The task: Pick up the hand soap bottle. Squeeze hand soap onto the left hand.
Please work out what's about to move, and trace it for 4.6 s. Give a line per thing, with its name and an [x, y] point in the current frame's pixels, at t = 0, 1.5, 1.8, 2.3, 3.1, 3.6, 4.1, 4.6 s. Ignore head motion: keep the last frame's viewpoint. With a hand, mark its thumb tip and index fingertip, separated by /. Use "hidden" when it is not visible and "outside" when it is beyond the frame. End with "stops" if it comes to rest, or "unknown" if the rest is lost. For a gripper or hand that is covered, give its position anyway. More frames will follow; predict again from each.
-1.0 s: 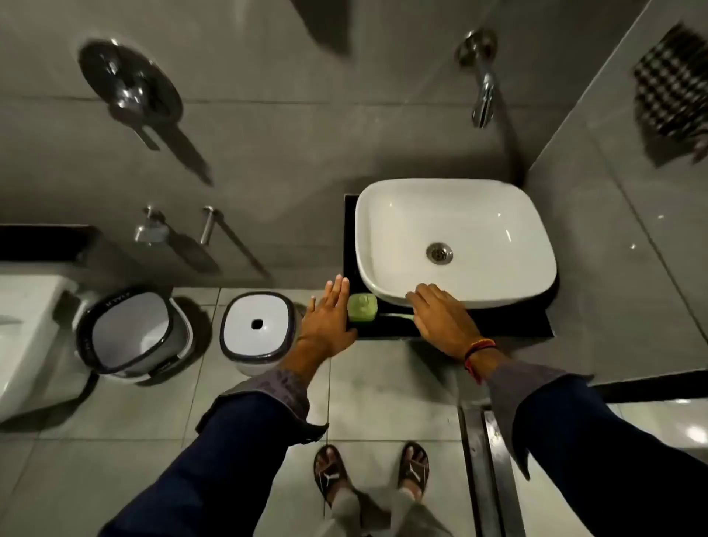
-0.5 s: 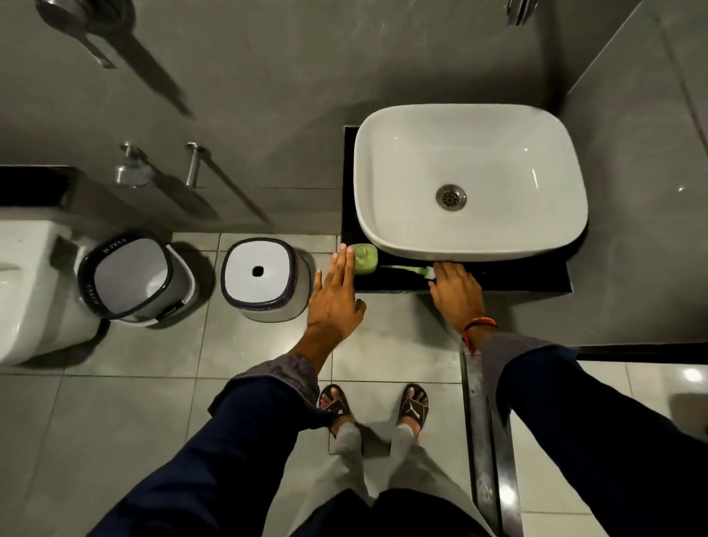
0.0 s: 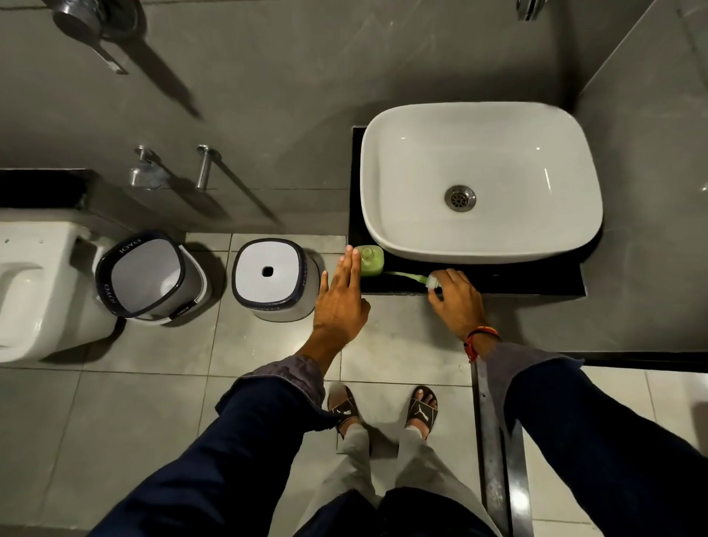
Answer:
soap pump head with dip tube: [429, 281] [368, 254] [369, 255] [361, 250] [368, 248] stops
right hand: [435, 290]/[436, 278] [364, 259]/[371, 243] [362, 263]/[370, 240] [361, 259]/[365, 238] [356, 260]/[372, 246] [362, 260]/[376, 250] [355, 259]/[373, 248] [364, 259]/[380, 253]

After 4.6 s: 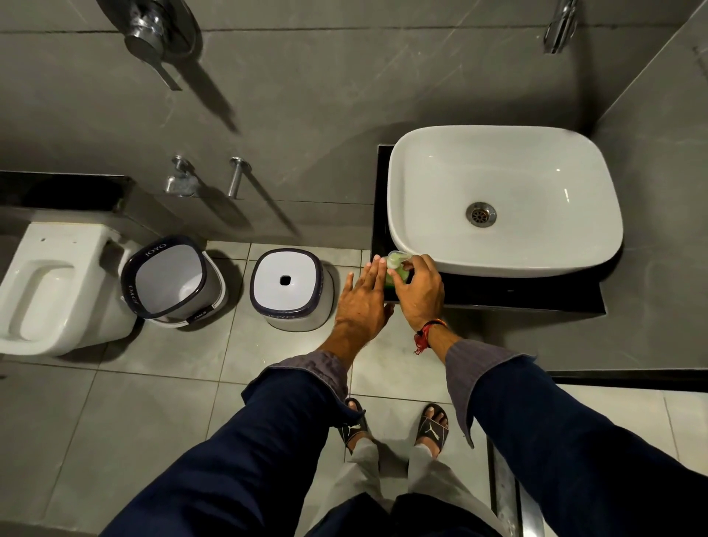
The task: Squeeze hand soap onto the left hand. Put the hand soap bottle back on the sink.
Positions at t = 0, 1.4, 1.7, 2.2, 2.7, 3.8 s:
left hand: [393, 303]/[380, 259] [392, 300]/[382, 261] [392, 296]/[382, 260] [381, 298]/[382, 259] [387, 300]/[384, 261] [370, 297]/[361, 255]
right hand: [391, 266]/[405, 262] [395, 271]/[399, 252] [391, 270]/[399, 250] [393, 266]/[403, 250] [387, 260]/[400, 254] [406, 268]/[405, 260]

